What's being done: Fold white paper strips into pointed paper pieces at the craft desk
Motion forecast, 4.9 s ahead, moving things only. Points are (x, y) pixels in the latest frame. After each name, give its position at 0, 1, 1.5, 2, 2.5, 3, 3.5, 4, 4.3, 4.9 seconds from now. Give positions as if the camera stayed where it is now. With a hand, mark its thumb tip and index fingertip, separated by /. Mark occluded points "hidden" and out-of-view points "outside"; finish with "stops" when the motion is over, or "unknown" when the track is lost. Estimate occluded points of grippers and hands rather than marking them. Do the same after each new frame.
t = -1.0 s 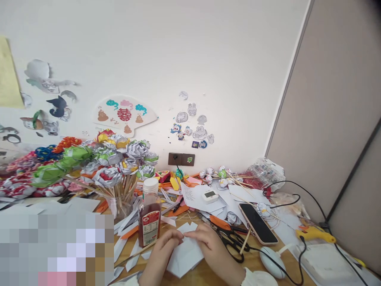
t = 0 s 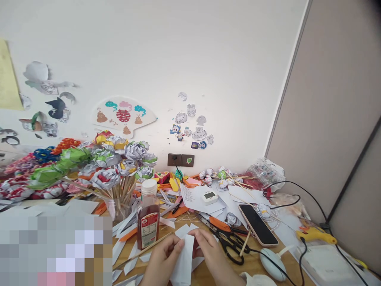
white folded paper piece: (184, 259) (183, 266) (183, 267) (183, 270) (182, 267) (183, 270) (187, 246) (190, 243) (190, 240) (188, 245)
left hand: (186, 238)/(183, 254) (188, 240)/(185, 255) (188, 241)/(186, 256) (190, 243)/(187, 258) (190, 244)/(185, 257) (189, 244)/(187, 248) (181, 233)/(177, 241) (185, 238)/(180, 245) (184, 236)/(185, 231) (183, 231)/(183, 242)
right hand: (195, 231)/(186, 241) (186, 248)/(190, 246) (188, 242)/(189, 249) (189, 244)/(190, 249) (189, 246)/(184, 241) (189, 253)/(183, 237) (192, 239)/(189, 235) (197, 237)/(194, 239) (198, 235)/(193, 229) (197, 237)/(194, 237)

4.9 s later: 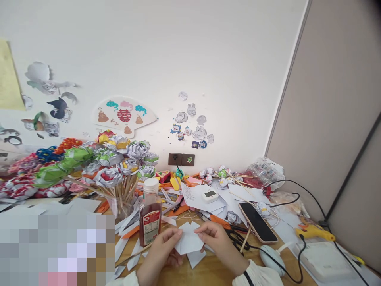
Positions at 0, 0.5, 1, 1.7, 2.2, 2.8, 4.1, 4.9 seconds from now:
white folded paper piece: (189, 241) (190, 242) (189, 244) (190, 252) (190, 249) (190, 248) (182, 240) (188, 235)
left hand: (185, 228)/(184, 239) (188, 237)/(187, 240) (191, 241)/(188, 243) (191, 244)/(190, 251) (190, 242)/(190, 247) (189, 240)/(193, 237) (184, 233)/(178, 231) (186, 233)/(186, 236)
right hand: (198, 234)/(195, 234) (197, 234)/(195, 237) (195, 240)/(194, 238) (193, 242)/(193, 249) (195, 241)/(193, 243) (196, 238)/(194, 241) (184, 259)/(186, 254) (195, 233)/(194, 229)

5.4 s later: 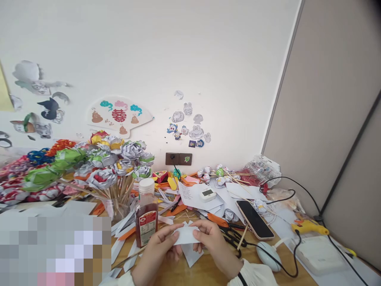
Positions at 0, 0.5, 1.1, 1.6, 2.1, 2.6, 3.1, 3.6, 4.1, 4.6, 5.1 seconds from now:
white folded paper piece: (186, 235) (184, 240) (186, 241) (186, 243) (186, 243) (186, 243) (187, 242) (186, 244) (186, 246) stops
left hand: (182, 231)/(185, 225) (182, 230)/(182, 239) (185, 235)/(182, 242) (187, 240)/(187, 245) (187, 238)/(185, 248) (187, 238)/(188, 246) (186, 236)/(185, 244) (188, 242)/(187, 243) (187, 239)/(183, 250) (191, 244)/(187, 257) (189, 243)/(184, 246)
right hand: (192, 231)/(190, 228) (190, 236)/(186, 235) (192, 234)/(188, 235) (187, 240)/(187, 243) (188, 239)/(187, 241) (190, 238)/(188, 238) (193, 236)/(188, 235) (189, 242)/(187, 240) (189, 240)/(188, 244) (186, 245)/(187, 246) (188, 247)/(187, 247)

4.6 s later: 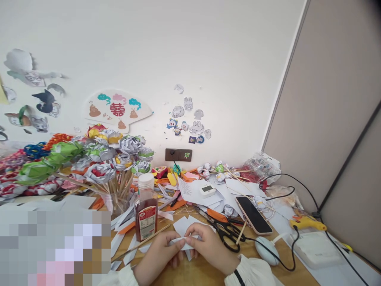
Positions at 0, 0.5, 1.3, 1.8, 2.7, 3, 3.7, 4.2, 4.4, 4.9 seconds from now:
white folded paper piece: (185, 242) (184, 242) (182, 239) (182, 239) (184, 237) (185, 235) (185, 229) (187, 227) (184, 231) (178, 237)
left hand: (190, 238)/(186, 250) (188, 237)/(183, 240) (188, 234)/(183, 240) (185, 241)/(182, 236) (185, 230)/(183, 238) (184, 228)/(182, 234) (180, 222)/(179, 229) (180, 222)/(179, 230) (180, 224)/(180, 236) (179, 222)/(184, 255)
right hand: (185, 239)/(187, 240) (187, 242)/(186, 241) (188, 239)/(188, 245) (186, 242)/(184, 244) (187, 237)/(189, 239) (190, 233)/(190, 235) (195, 229)/(198, 234) (196, 227)/(198, 234) (192, 233)/(194, 240) (185, 242)/(190, 251)

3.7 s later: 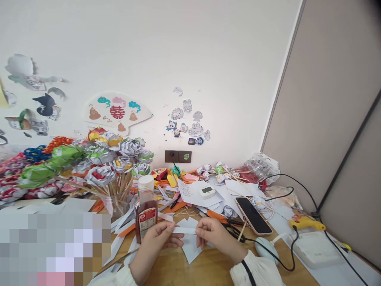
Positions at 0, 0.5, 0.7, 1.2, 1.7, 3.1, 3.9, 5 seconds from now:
white folded paper piece: (185, 230) (186, 229) (184, 233) (177, 239) (178, 228) (179, 211) stops
white paper strip: (190, 248) (190, 248) (190, 248) (190, 248) (190, 248) (188, 244) (187, 239) (184, 243)
left hand: (179, 223)/(179, 231) (180, 224)/(179, 231) (180, 225)/(180, 238) (178, 223)/(184, 256) (168, 216)/(173, 236) (178, 226)/(180, 240) (188, 235)/(189, 229) (191, 241)/(188, 249)
right hand: (195, 230)/(198, 236) (195, 229)/(198, 235) (192, 235)/(194, 241) (185, 244)/(190, 252) (190, 234)/(198, 246) (192, 243)/(187, 223) (189, 241)/(185, 215) (186, 228)/(188, 231)

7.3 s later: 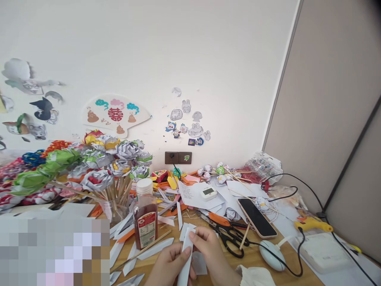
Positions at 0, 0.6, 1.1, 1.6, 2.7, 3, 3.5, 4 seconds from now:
white paper strip: (186, 255) (187, 255) (194, 244) (189, 253) (190, 256) (189, 253) (185, 242) (175, 234)
left hand: (193, 244)/(191, 260) (195, 247)/(194, 257) (197, 251)/(197, 261) (191, 245)/(191, 261) (194, 248)/(188, 264) (190, 241)/(189, 260) (190, 249)/(191, 231) (182, 229)/(179, 243)
right hand: (189, 232)/(191, 245) (193, 227)/(197, 241) (201, 219)/(205, 233) (191, 227)/(195, 239) (189, 233)/(192, 241) (189, 233)/(192, 237) (192, 227)/(191, 235) (187, 243)/(187, 244)

